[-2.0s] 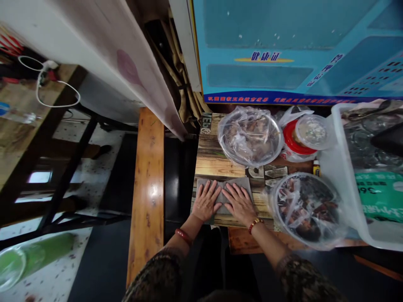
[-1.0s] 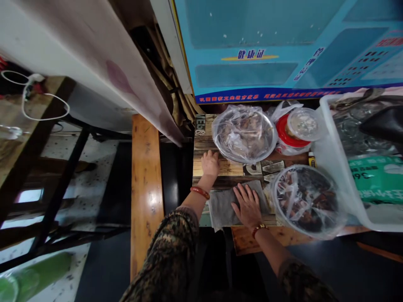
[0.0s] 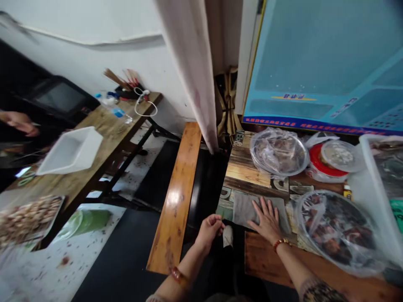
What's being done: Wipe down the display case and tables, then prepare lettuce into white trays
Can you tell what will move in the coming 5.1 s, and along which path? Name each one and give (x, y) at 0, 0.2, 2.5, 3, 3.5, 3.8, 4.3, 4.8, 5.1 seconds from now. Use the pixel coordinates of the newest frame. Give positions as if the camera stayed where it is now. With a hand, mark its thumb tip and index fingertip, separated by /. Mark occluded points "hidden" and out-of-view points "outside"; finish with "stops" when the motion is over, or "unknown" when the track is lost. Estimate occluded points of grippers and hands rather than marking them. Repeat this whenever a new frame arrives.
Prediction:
gray cleaning cloth: (259, 211) (256, 219) hidden hidden hidden hidden hidden hidden hidden
left hand: (224, 221)/(222, 219) (224, 237)/(220, 238) unknown
right hand: (251, 218)/(254, 202) (251, 225)/(247, 214) unknown

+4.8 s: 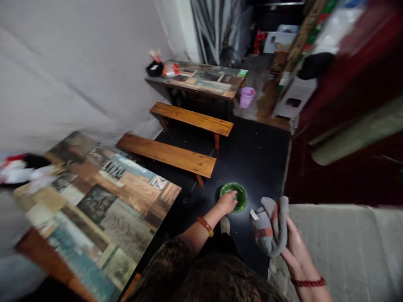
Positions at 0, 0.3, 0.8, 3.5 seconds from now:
gray cleaning cloth: (271, 226) (234, 205) (103, 240) hidden
left hand: (238, 202)/(241, 194) (203, 210)/(204, 202) (104, 299)/(108, 290) outside
right hand: (281, 213)/(274, 208) (237, 192)/(231, 191) (95, 239)/(103, 226) unknown

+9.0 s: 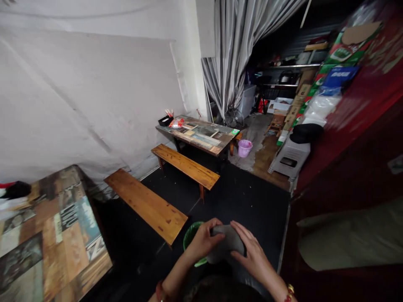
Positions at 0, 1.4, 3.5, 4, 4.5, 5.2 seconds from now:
gray cleaning cloth: (225, 243) (235, 133) (233, 105) (247, 100) (263, 93) (271, 89)
left hand: (226, 234)/(223, 232) (232, 134)/(225, 135) (234, 104)/(231, 107) (247, 98)/(245, 102) unknown
right hand: (235, 250)/(231, 223) (238, 128)/(236, 130) (237, 101)/(234, 103) unknown

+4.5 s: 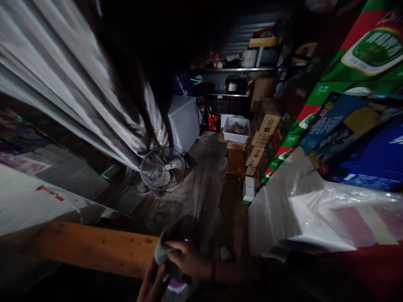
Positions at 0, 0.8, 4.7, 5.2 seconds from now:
gray cleaning cloth: (170, 254) (211, 170) (225, 118) (223, 119)
right hand: (167, 256)/(160, 247) (212, 169)/(213, 166) (223, 116)/(223, 120) (222, 117)/(222, 120)

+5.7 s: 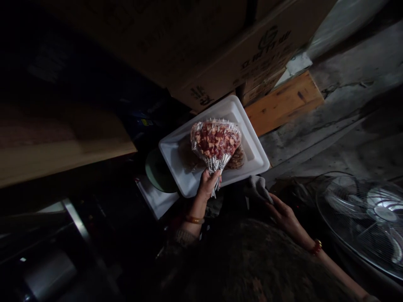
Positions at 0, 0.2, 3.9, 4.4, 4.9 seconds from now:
gray cleaning cloth: (258, 190) (259, 190) (223, 94) (262, 175) (270, 179)
plastic-wrapped bundle of meat skewers: (215, 144) (219, 144) hidden (182, 192) (200, 156)
right hand: (266, 204)/(262, 194) (267, 203)/(262, 193) (256, 148)/(259, 84) (273, 179)/(274, 165) (282, 185)/(282, 168)

